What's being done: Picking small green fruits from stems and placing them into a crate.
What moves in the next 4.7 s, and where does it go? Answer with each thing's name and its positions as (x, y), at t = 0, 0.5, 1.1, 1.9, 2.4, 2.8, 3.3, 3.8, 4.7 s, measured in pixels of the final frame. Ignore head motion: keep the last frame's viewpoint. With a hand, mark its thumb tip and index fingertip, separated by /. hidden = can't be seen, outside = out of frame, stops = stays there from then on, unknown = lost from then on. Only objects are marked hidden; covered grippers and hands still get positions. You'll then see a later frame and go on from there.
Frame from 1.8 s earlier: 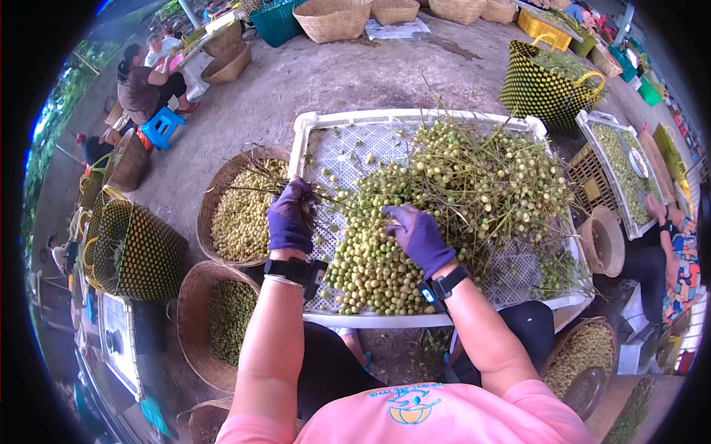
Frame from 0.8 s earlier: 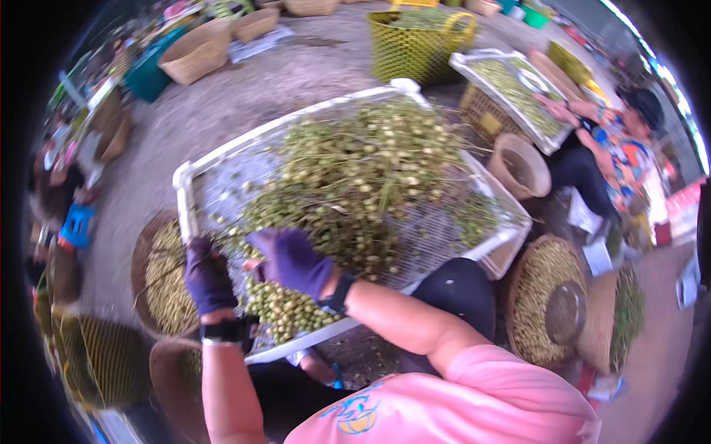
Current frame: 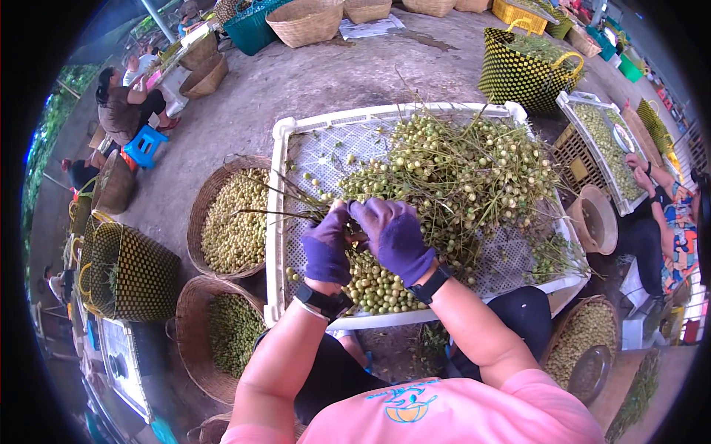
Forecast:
bundle of thin fruit stems: (320, 212) (286, 194) (351, 213) (351, 213) (349, 208) (337, 212) (363, 214) (330, 197) (314, 195)
left hand: (338, 207)/(346, 209) (308, 190)/(315, 193) (369, 224)/(370, 208) (366, 228)/(358, 202) (358, 213)/(352, 213) (350, 221)/(343, 204) (379, 227)/(373, 211) (358, 211)/(370, 213) (338, 197)/(342, 200)
right hand: (364, 229)/(359, 208) (399, 184)/(399, 176) (373, 229)/(375, 217) (376, 218)/(369, 204) (405, 221)/(407, 207) (383, 214)/(373, 192) (380, 216)/(378, 179) (362, 234)/(356, 199) (362, 229)/(370, 201)

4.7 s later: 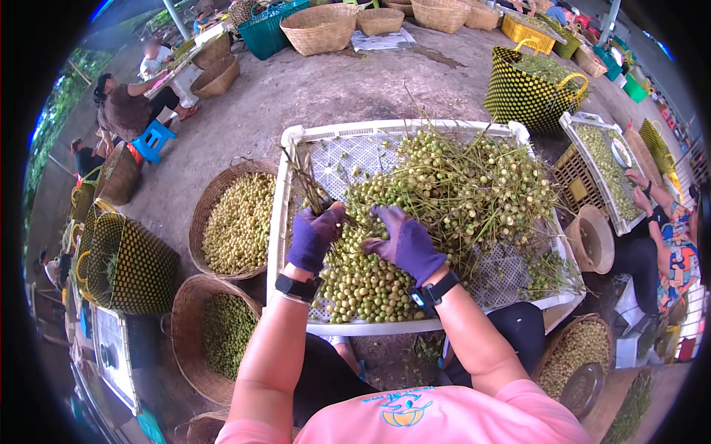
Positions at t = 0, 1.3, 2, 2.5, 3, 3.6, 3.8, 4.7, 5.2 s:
bundle of thin fruit stems: (319, 203) (281, 201) (292, 204) (278, 195) (345, 230) (333, 218) (326, 214) (311, 215) (342, 219)
left hand: (342, 207)/(345, 209) (311, 208)/(313, 206) (305, 203)/(312, 204) (308, 204)/(315, 201) (370, 250)/(367, 226) (357, 220)/(355, 225) (348, 215)/(347, 231) (341, 216)/(341, 228) (361, 224)/(360, 229)
right hand: (364, 239)/(372, 213) (372, 242)/(376, 229) (372, 238)/(371, 223) (404, 215)/(400, 195) (356, 253)/(361, 207) (367, 237)/(356, 225) (369, 233)/(368, 222) (355, 243)/(358, 226) (359, 250)/(369, 241)

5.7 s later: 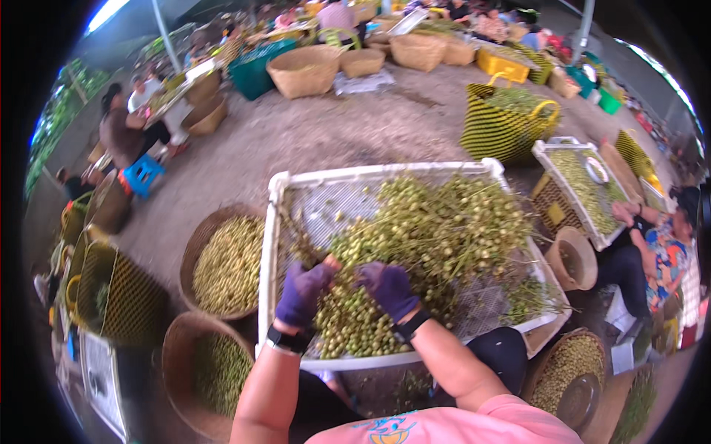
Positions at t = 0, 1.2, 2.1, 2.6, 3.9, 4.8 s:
bundle of thin fruit stems: (307, 255) (319, 271) (315, 261) (303, 256) (301, 252) (292, 244)
left hand: (331, 268)/(337, 274) (339, 283)/(338, 275) (337, 269)/(340, 266) (327, 265)/(329, 267) (324, 253)/(326, 261) (321, 248)/(321, 255)
right hand: (359, 278)/(357, 273) (339, 279)/(330, 261) (340, 279)/(339, 254) (342, 278)/(342, 250) (345, 283)/(363, 279) (352, 277)/(363, 245)

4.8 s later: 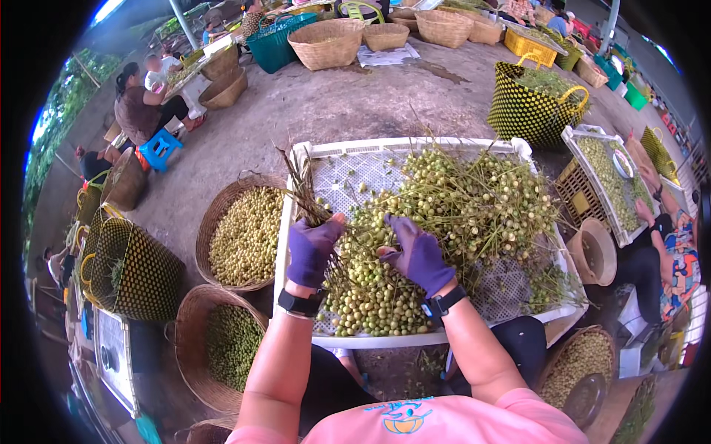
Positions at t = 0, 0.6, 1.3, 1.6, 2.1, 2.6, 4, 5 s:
bundle of thin fruit stems: (314, 214) (332, 224) (363, 228) (337, 223) (346, 227) (333, 222) (292, 223) (322, 238)
left hand: (345, 220)/(344, 227) (357, 225)/(358, 232) (377, 237)/(374, 241) (354, 221)/(356, 228) (364, 231)/(365, 233) (358, 228)/(358, 232) (295, 208)/(301, 214) (324, 238)/(319, 240)
right hand: (375, 252)/(389, 219) (380, 255)/(373, 241) (378, 257)/(374, 239) (387, 256)/(380, 245) (369, 258)/(377, 236) (381, 244)/(378, 232) (349, 278)/(366, 217) (392, 249)/(390, 235)

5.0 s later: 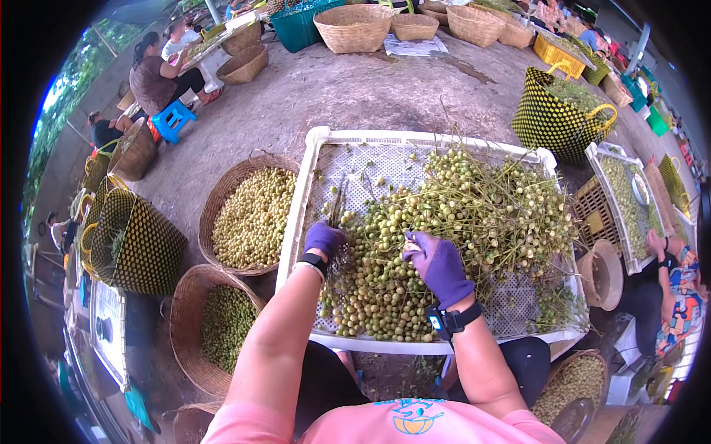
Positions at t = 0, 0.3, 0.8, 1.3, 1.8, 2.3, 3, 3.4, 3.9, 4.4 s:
bundle of thin fruit stems: (334, 228) (339, 192) (360, 180) (376, 138) (383, 182) (356, 227) (302, 209) (353, 228) (316, 218) (306, 216)
left hand: (336, 228)/(331, 229) (353, 195)/(343, 200) (376, 188)/(364, 190) (398, 144)/(382, 144) (404, 190)/(397, 192) (381, 235)/(381, 231) (330, 209)/(331, 221) (378, 241)/(375, 235) (346, 226)/(343, 223) (335, 221)/(336, 221)
right hand: (408, 251)/(408, 235) (408, 249)/(408, 233) (411, 245)/(412, 230) (418, 238)/(422, 221) (400, 232)/(411, 211) (389, 254)/(385, 238) (400, 251)/(408, 226) (383, 256)/(378, 240) (389, 252)/(396, 238) (385, 254)/(385, 250)

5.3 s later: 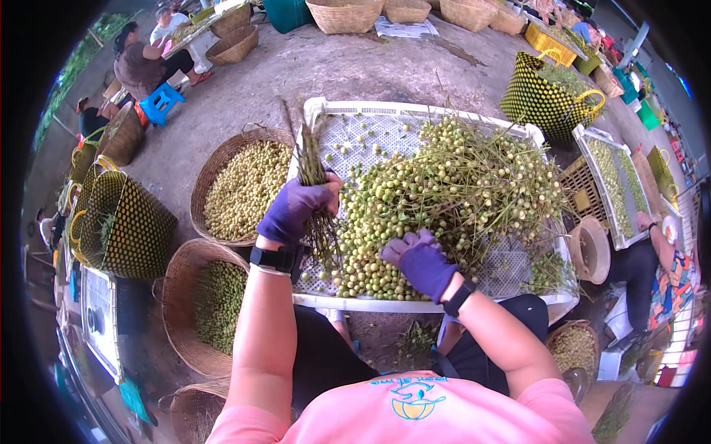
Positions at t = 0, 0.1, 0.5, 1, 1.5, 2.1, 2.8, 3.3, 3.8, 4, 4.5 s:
bundle of thin fruit stems: (314, 183) (318, 187) (369, 201) (356, 186) (374, 192) (363, 196) (335, 187) (358, 193) (307, 170) (353, 188) (397, 204)
left hand: (334, 186)/(338, 185) (342, 194)/(343, 194) (392, 218)/(390, 198) (389, 188)/(386, 174) (399, 204)/(397, 205) (386, 203)/(384, 202) (362, 189)/(360, 193) (383, 197)/(380, 199) (336, 175)/(335, 179) (365, 203)/(363, 201) (416, 220)/(418, 205)
right hand: (400, 257)/(390, 251) (399, 251)/(390, 247) (411, 208)/(409, 193) (436, 190)/(431, 180) (448, 184)/(440, 181) (390, 220)/(391, 215) (397, 217)/(396, 215) (385, 224)/(392, 203) (438, 210)/(439, 190) (417, 218)/(412, 204) (419, 218)/(413, 199)

